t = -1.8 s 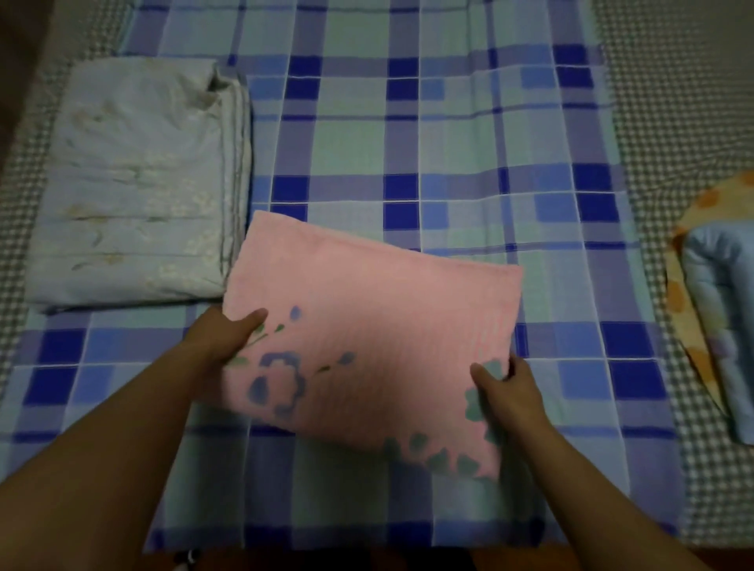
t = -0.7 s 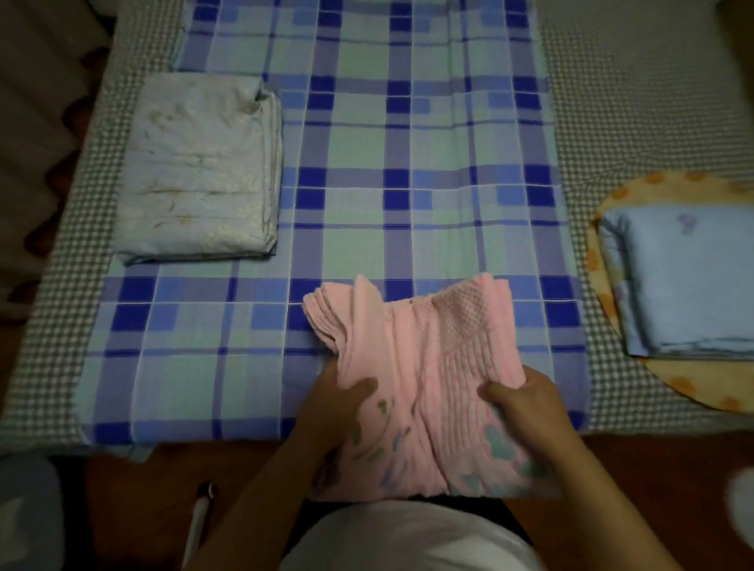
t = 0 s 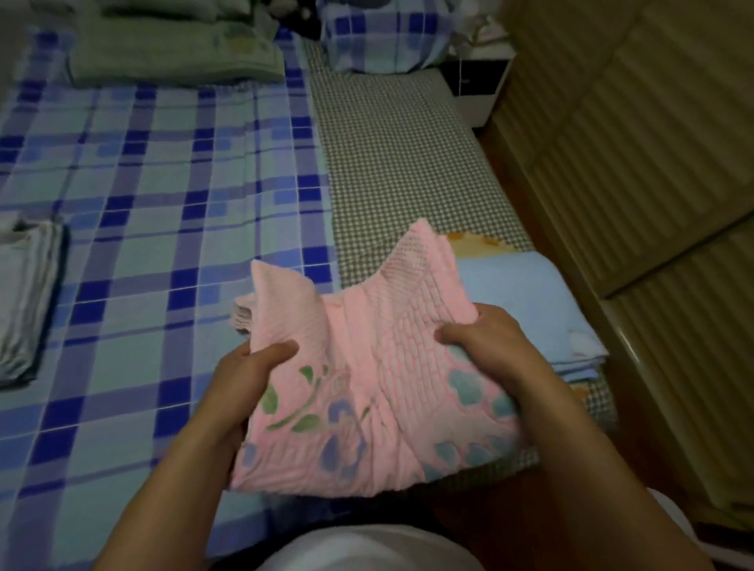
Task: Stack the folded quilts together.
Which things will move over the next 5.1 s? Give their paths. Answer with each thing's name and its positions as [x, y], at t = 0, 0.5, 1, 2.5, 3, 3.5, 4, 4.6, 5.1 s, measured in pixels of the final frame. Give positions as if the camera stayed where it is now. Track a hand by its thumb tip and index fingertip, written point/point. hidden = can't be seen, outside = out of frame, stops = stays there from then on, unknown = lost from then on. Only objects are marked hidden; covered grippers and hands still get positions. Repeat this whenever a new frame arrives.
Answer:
pink folded quilt with blue flowers: [375, 379] [482, 322] [481, 323] [443, 326] stops
pale gray floral folded quilt: [24, 300] [24, 300] [24, 300] [24, 300] [24, 300] [24, 300] [24, 300] [24, 300] outside
left hand: [296, 349]/[297, 343] [417, 320]/[414, 333] [412, 330]/[381, 322] [452, 293]/[438, 270] [433, 309]/[419, 284] [269, 414]/[263, 403] outside outside outside
right hand: [437, 332]/[444, 324] [551, 303]/[555, 311] [560, 313]/[580, 315] [519, 272]/[528, 254] [518, 294]/[526, 276] [372, 365]/[381, 351] [78, 435]/[88, 428] outside [47, 369]/[58, 372]

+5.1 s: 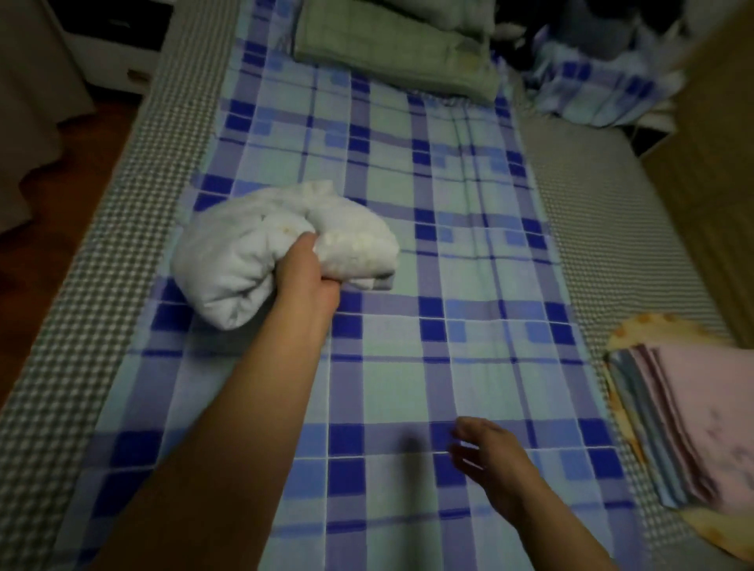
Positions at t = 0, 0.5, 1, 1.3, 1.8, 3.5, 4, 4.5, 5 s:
pale gray floral folded quilt: [283, 247] [447, 415] [453, 456] [453, 456] [464, 470] outside outside outside outside
left hand: [317, 232]/[326, 228] [384, 442]/[350, 433] [419, 545]/[408, 495] [416, 537]/[391, 541] [404, 499]/[376, 504] unknown
right hand: [461, 427]/[453, 427] [620, 437]/[611, 450] [518, 511]/[502, 472] [580, 503]/[570, 488] [540, 499]/[525, 497] outside outside outside outside

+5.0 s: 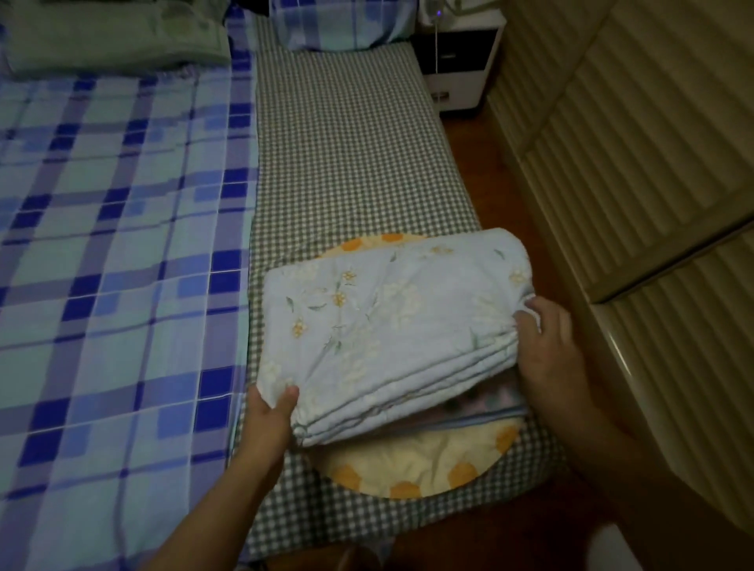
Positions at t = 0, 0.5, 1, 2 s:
pale gray floral folded quilt: [395, 330] [396, 341] [386, 343] [386, 343]
left hand: [296, 384]/[280, 370] [308, 389]/[267, 348] [381, 320]/[363, 291] [300, 410]/[286, 370]
right hand: [513, 329]/[516, 308] [512, 390]/[501, 372] [438, 295]/[451, 272] [472, 363]/[487, 335]

